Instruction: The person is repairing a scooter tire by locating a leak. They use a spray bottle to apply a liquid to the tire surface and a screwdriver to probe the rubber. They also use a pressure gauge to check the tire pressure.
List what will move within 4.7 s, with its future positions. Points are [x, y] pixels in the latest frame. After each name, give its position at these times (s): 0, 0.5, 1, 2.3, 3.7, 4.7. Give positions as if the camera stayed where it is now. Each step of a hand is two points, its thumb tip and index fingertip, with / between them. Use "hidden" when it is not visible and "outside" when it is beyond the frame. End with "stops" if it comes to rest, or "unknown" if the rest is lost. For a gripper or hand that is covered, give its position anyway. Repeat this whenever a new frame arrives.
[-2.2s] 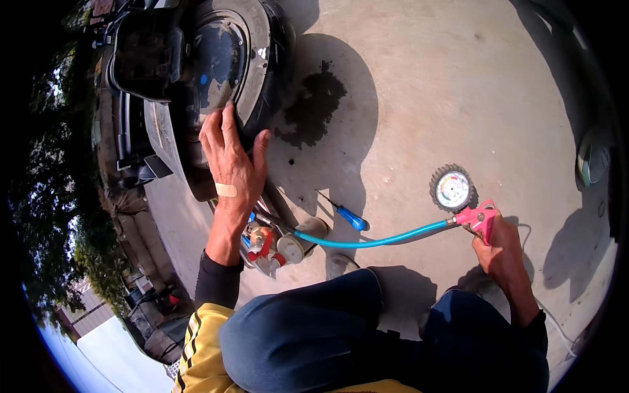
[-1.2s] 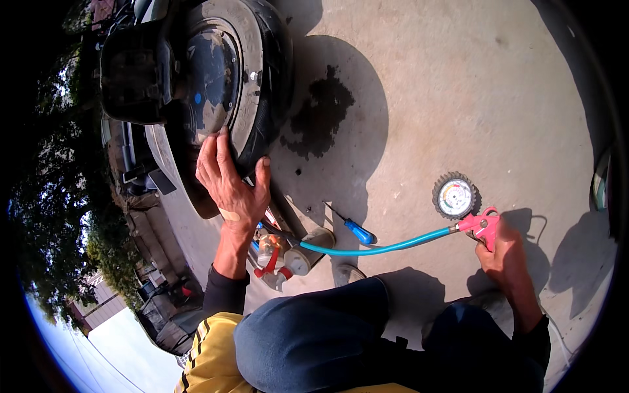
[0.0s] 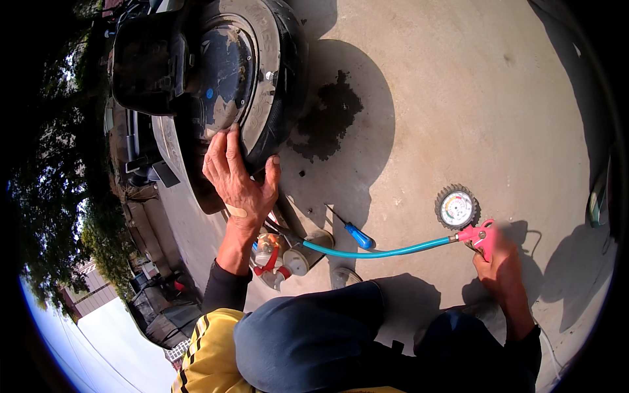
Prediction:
left hand: [273, 156]/[233, 126] [279, 155]/[234, 126] [324, 109]/[259, 41] [279, 104]/[275, 108] [253, 112]/[239, 126] [252, 102]/[239, 113]

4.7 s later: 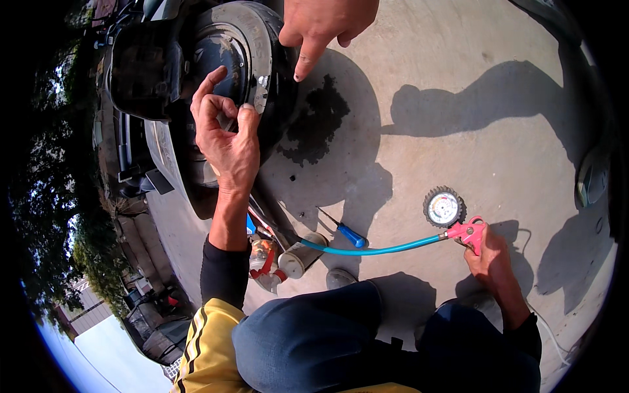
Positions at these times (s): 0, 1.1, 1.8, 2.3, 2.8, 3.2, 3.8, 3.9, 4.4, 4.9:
white spray bottle with red nozzle: [296, 259] [296, 259] [296, 259] [296, 259] [296, 259] [296, 259] [296, 259] [296, 259] [300, 263] [333, 257]
left hand: [247, 106]/[235, 116] [275, 116]/[285, 104] [270, 114]/[272, 91] [270, 119]/[285, 97] [258, 118]/[267, 110] [257, 121]/[265, 112] [264, 130]/[268, 110] [248, 173]/[251, 153] [289, 280]/[284, 261] [295, 283]/[303, 231]
right hand: [472, 248]/[476, 233] [473, 247]/[474, 234] [472, 249]/[474, 231] [472, 249]/[475, 234] [471, 248]/[474, 233] [472, 250]/[474, 233] [470, 247]/[483, 211] [441, 263]/[450, 224] [323, 299]/[294, 250] [313, 270]/[285, 221]

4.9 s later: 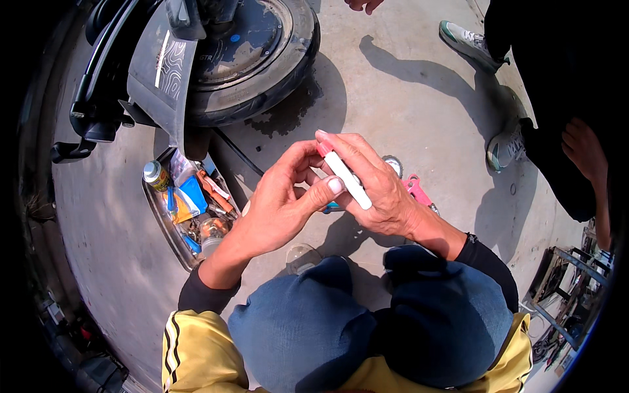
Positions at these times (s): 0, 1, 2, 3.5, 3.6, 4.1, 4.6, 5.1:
white spray bottle with red nozzle: [344, 182] [348, 91] [336, 91] [334, 99] [334, 99] [334, 98] [337, 93] [338, 89]
left hand: [339, 183]/[329, 149] [271, 101]/[262, 58] stops
right hand: [332, 190]/[323, 133] [335, 83]/[342, 80] [334, 88]/[334, 79] [332, 95]/[336, 84] [332, 95]/[337, 85] [333, 94]/[337, 85] [338, 85]/[344, 80] [338, 84]/[342, 77]

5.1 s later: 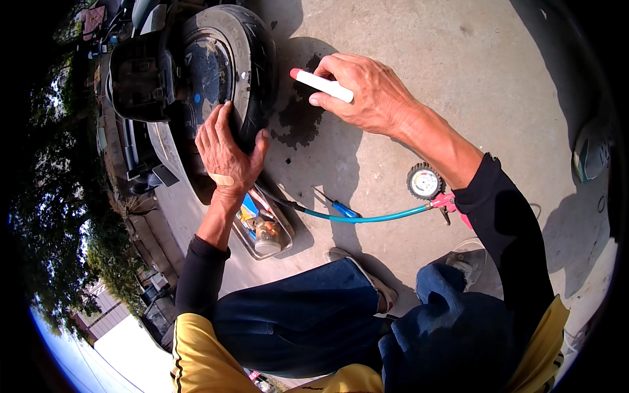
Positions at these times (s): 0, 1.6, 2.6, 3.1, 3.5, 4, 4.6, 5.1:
white spray bottle with red nozzle: [333, 93] [333, 104] [334, 108] [332, 106] [337, 108] [339, 108] stops
left hand: [261, 130]/[227, 102] [271, 106]/[248, 72] [269, 109]/[262, 75] unknown
right hand: [317, 99]/[328, 82] [317, 110]/[323, 86] [316, 113]/[324, 93] [313, 114]/[321, 92] [318, 113]/[329, 94] stops

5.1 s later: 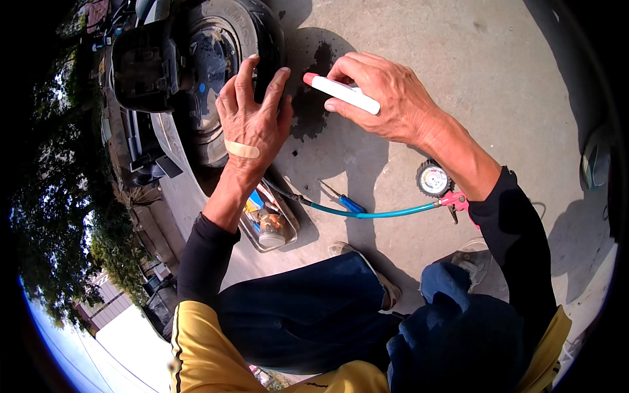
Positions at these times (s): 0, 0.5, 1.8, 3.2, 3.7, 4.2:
left hand: [281, 99]/[286, 71] [276, 97]/[265, 76] [276, 97]/[263, 76] unknown

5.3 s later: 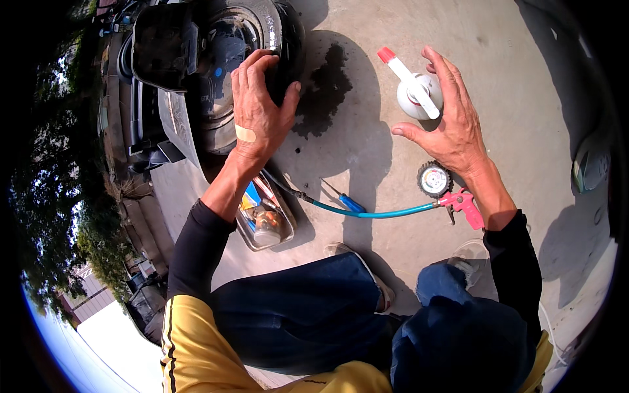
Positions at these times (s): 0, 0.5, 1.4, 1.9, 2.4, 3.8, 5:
pink tire inflator with pressure gauge and blue hose: [445, 198] [445, 198] [445, 198] [445, 198] [448, 210] [464, 206] [457, 206]
left hand: [292, 86]/[274, 57] [264, 180]/[262, 173] [287, 131]/[300, 127] [275, 127]/[285, 114] [259, 122]/[267, 104] [256, 120]/[261, 103] [258, 123]/[260, 104]
right hand: [400, 128]/[428, 52] [390, 225]/[387, 196] [292, 143]/[306, 129] [284, 138]/[288, 136] [289, 132]/[293, 134] [315, 109]/[321, 116] [306, 119]/[308, 121]

